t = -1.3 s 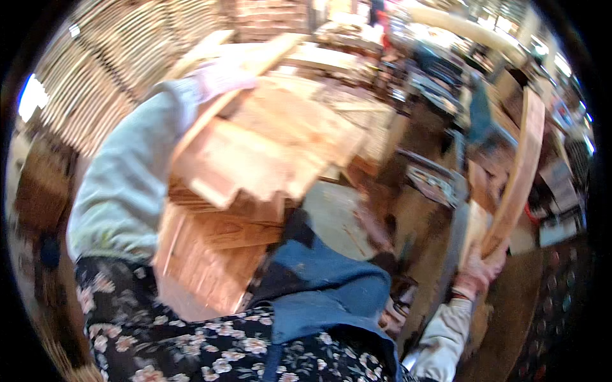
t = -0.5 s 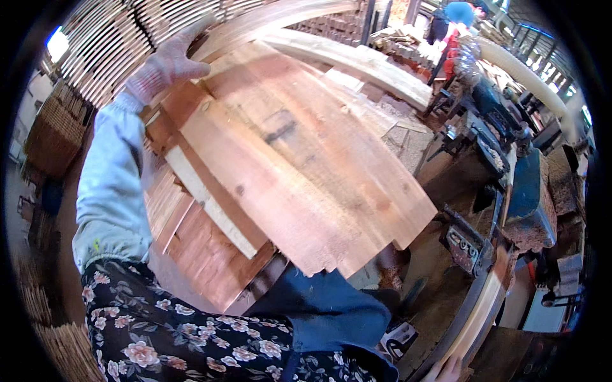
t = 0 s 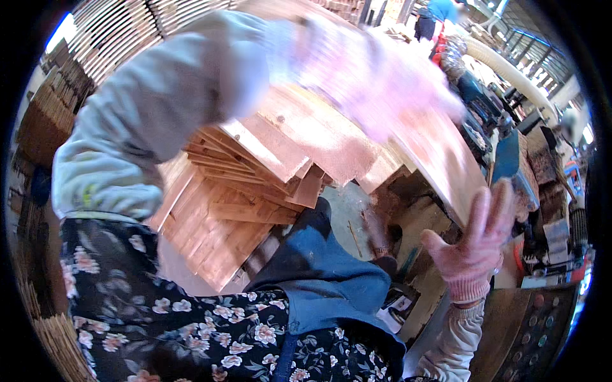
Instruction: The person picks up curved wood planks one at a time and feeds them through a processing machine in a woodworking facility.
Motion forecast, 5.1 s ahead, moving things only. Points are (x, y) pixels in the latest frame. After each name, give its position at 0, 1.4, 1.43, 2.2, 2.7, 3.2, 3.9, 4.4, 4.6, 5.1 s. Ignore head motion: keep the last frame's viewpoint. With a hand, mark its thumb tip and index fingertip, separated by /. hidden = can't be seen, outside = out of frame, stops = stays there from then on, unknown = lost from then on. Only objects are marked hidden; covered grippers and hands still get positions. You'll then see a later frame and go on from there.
pair of wooden planks: (416, 129) (513, 225) (513, 225) hidden hidden hidden hidden hidden hidden hidden
wooden plank: hidden (363, 90) (371, 95) (470, 277) (491, 235) hidden hidden hidden hidden hidden
wooden plank: hidden hidden hidden (304, 106) (456, 158) (450, 312) hidden hidden hidden hidden
wooden plank: hidden (318, 115) (314, 112) (328, 89) (469, 151) (474, 325) (479, 271) (484, 257) (500, 251) (522, 241)
wooden plank: hidden outside outside outside outside outside (298, 10) (488, 191) (494, 225) (438, 319)
left hand: (365, 130)/(427, 129) (251, 102)/(309, 60) (248, 101)/(306, 58) (270, 80)/(300, 55) (472, 190)/(466, 183) (310, 24)/(305, 6) (206, 35)/(215, 4) (328, 115)/(382, 80) (394, 177)/(441, 161) (457, 168)/(488, 120)
right hand: (439, 227)/(483, 185) (392, 135)/(392, 139) (406, 146)/(406, 147) (426, 332)/(441, 326) (431, 279)/(472, 243) (408, 370)/(435, 375) (423, 329)/(454, 326) (448, 293)/(461, 283) (467, 264)/(478, 256) (390, 376)/(419, 371)

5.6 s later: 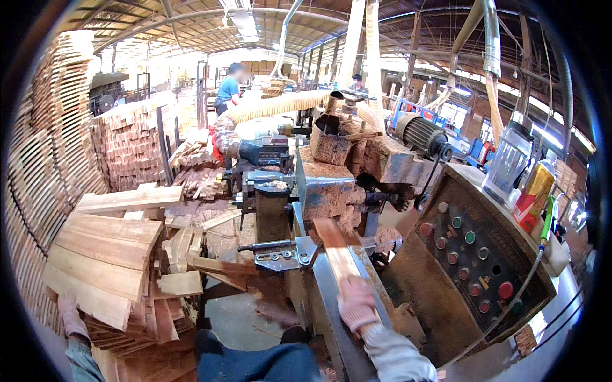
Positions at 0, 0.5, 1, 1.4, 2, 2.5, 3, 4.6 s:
wooden plank: (339, 258) (304, 267) hidden hidden hidden hidden hidden hidden
wooden plank: (96, 269) (94, 276) (94, 245) (106, 293) (344, 324) (342, 260) (339, 238) hidden
wooden plank: (86, 294) (90, 276) (90, 250) (107, 284) (355, 318) (378, 227) (367, 313) hidden
wooden plank: hidden hidden hidden (121, 235) (121, 235) (121, 235) (130, 226) (363, 288)
wooden plank: hidden hidden hidden (113, 253) (113, 253) (113, 253) (117, 243) (403, 270)
wooden plank: (129, 200) (129, 200) (129, 200) (129, 200) (129, 200) (129, 200) (129, 200) (146, 199)
left hand: (66, 287)/(67, 284) (82, 287)/(71, 274) (70, 247)/(73, 259) (82, 271)/(88, 269) (343, 333)/(341, 329) (85, 249)/(83, 245) (92, 233)/(92, 233) (155, 208)/(160, 186)
right hand: (341, 294)/(345, 286) (376, 288)/(404, 228) (313, 310)/(329, 256) (278, 327)/(304, 253) outside/(386, 370) (356, 305)/(389, 289) (370, 381)/(395, 359) (383, 343)/(410, 321)

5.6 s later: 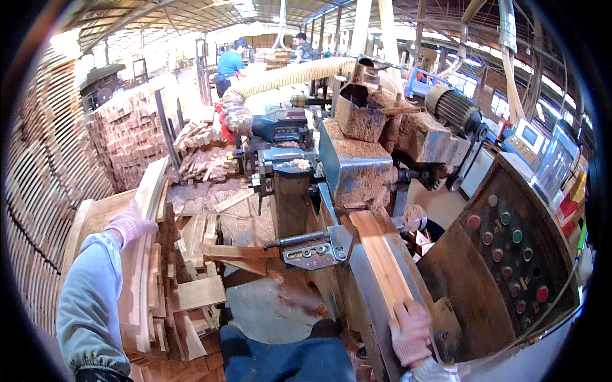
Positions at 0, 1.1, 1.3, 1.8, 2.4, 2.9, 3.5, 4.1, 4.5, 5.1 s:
wooden plank: (145, 205) (429, 279) (409, 221) (393, 284) (376, 233) (362, 243) hidden hidden hidden hidden
wooden plank: (139, 263) (390, 287) (379, 251) hidden hidden hidden hidden hidden hidden hidden
wooden plank: hidden hidden (120, 307) (123, 286) (131, 318) (290, 267) (378, 260) (373, 225) hidden hidden
wooden plank: hidden hidden (121, 324) (117, 270) (127, 309) (294, 253) (413, 216) (394, 308) (377, 247) (364, 228)
wooden plank: hidden hidden hidden hidden hidden hidden (107, 260) (113, 253) (118, 261) (372, 303)
wooden plank: hidden hidden hidden hidden hidden hidden (107, 282) (109, 264) (120, 253) (379, 298)
left hand: (157, 226)/(138, 205) (102, 221)/(90, 203) (75, 254)/(65, 245) (87, 316)/(75, 273) (107, 328)/(103, 296) (324, 317)/(344, 299) (77, 289)/(74, 279) (84, 268)/(89, 267) (91, 253)/(97, 250) (379, 317)/(376, 309)
right hand: (393, 323)/(400, 311) (413, 360)/(444, 335) (398, 293)/(428, 269) (413, 366)/(429, 343) (381, 267)/(381, 249) (353, 367)/(370, 324) (397, 307)/(430, 285) (404, 373)/(422, 350) (383, 284)/(386, 273) (397, 377)/(418, 346)

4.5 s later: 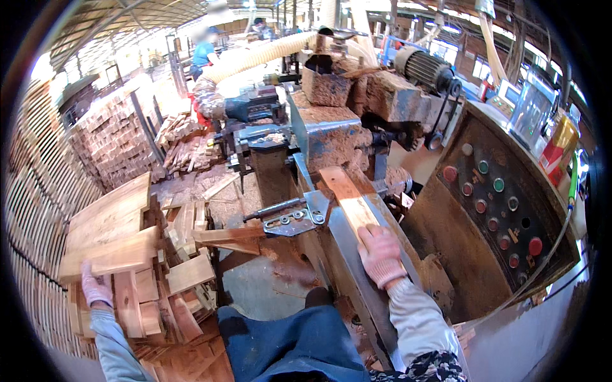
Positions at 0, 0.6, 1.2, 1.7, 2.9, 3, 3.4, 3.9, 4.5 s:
wooden plank: (351, 207) (332, 187) hidden hidden hidden hidden hidden hidden hidden
wooden plank: (110, 263) (351, 263) (349, 206) (338, 184) hidden hidden hidden hidden hidden
wooden plank: (110, 254) (358, 257) (371, 159) (362, 259) hidden hidden hidden hidden hidden
wooden plank: hidden (98, 228) (98, 228) (102, 222) (330, 224) (363, 262) (369, 228) (338, 190) hidden
wooden plank: hidden (97, 250) (103, 237) (102, 232) (323, 221) (372, 256) (410, 213) (359, 204) (358, 219)
wooden plank: hidden (104, 203) (104, 203) (104, 203) (104, 203) (104, 203) (110, 196) (78, 238) (78, 243)
left hand: (83, 260)/(89, 257) (359, 277)/(357, 270) (93, 234)/(95, 233) (91, 233)/(93, 232) (328, 247)/(327, 233) (279, 223)/(275, 196) (127, 209)/(121, 183) (86, 245)/(71, 240) (84, 272)/(67, 262)
right hand: (362, 244)/(364, 233) (390, 340)/(407, 305) (372, 254)/(401, 226) (394, 329)/(408, 302) (378, 319)/(396, 283) (401, 345)/(421, 313) (410, 298)/(437, 273) (381, 287)/(403, 257) (384, 283)/(391, 269)

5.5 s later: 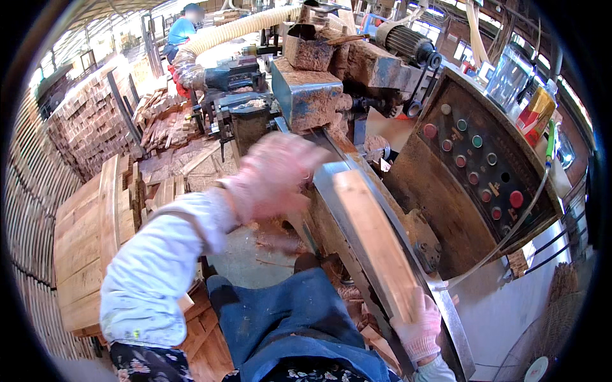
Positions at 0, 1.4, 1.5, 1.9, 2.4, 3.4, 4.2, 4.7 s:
wooden plank: (375, 241) (350, 176) (343, 170) (342, 157) hidden hidden hidden hidden
pair of wooden planks: hidden (99, 307) (99, 306) (122, 278) (350, 233) (360, 204) (335, 162) (335, 162)
wooden plank: hidden hidden hidden hidden (87, 257) (96, 251) (210, 203) (370, 242)
wooden plank: hidden hidden hidden hidden (93, 278) (94, 263) (210, 190) (389, 237)
left hand: (297, 200)/(313, 153) (85, 310)/(90, 307) (84, 311)/(88, 308) (114, 284)/(114, 274) (346, 251)/(335, 236) (79, 271)/(81, 267) (200, 205)/(201, 196) (286, 196)/(281, 194)
right hand: (395, 320)/(419, 285) (370, 238)/(377, 217) (355, 218)/(361, 201) (283, 257)/(274, 221) (391, 315)/(409, 282) (385, 286)/(403, 260) (308, 249)/(310, 198) (398, 313)/(422, 282)

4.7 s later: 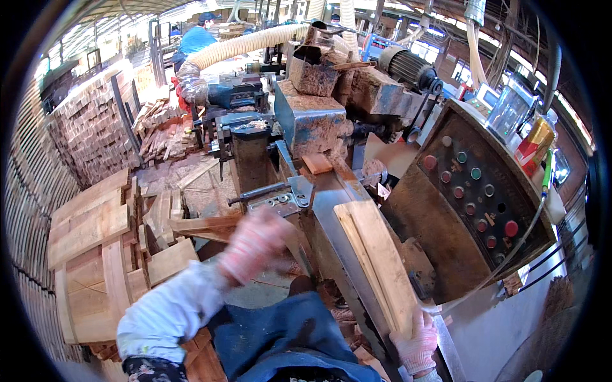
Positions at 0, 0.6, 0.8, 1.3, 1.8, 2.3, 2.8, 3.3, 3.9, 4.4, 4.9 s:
wooden plank: (365, 267) (327, 184) hidden hidden hidden hidden hidden hidden hidden hidden hidden
wooden plank: (384, 263) (338, 162) (351, 225) (335, 192) (318, 186) hidden hidden hidden hidden hidden hidden
wooden plank: (84, 218) (84, 218) (84, 218) (91, 217) (219, 188) (376, 258) (329, 181) (314, 161) hidden hidden hidden
wooden plank: (88, 238) (92, 234) (86, 231) (90, 209) (215, 182) (414, 252) (338, 139) (357, 235) (329, 196) (329, 196) hidden
wooden plank: (88, 196) (88, 196) (88, 196) (88, 196) (88, 196) (91, 196) (82, 203) (63, 260) (146, 250) (376, 257) (348, 140)
wooden plank: (63, 304) (63, 304) (63, 304) (63, 304) (63, 304) (63, 304) (63, 304) (66, 249) (157, 248) (370, 263) (330, 191)
wide wooden plank: (116, 275) (116, 275) (116, 275) (116, 275) (116, 275) (116, 275) (116, 275) (116, 275) (116, 275) (116, 275) (100, 262)
left hand: (285, 225)/(280, 222) (81, 232)/(85, 238) (77, 234)/(80, 236) (81, 213)/(85, 215) (261, 201)/(256, 192) (107, 194)/(109, 182) (79, 233)/(70, 220) (75, 280)/(61, 281) (169, 211)/(177, 211) (219, 208)/(196, 187) (88, 240)/(94, 240)
right hand: (393, 335)/(417, 306) (352, 234)/(374, 205) (384, 306)/(395, 287) (351, 238)/(353, 227) (291, 262)/(297, 214) (407, 330)/(435, 307) (357, 216)/(371, 189) (385, 319)/(399, 291) (307, 243)/(300, 215) (393, 327)/(414, 300) (352, 218)/(377, 194)

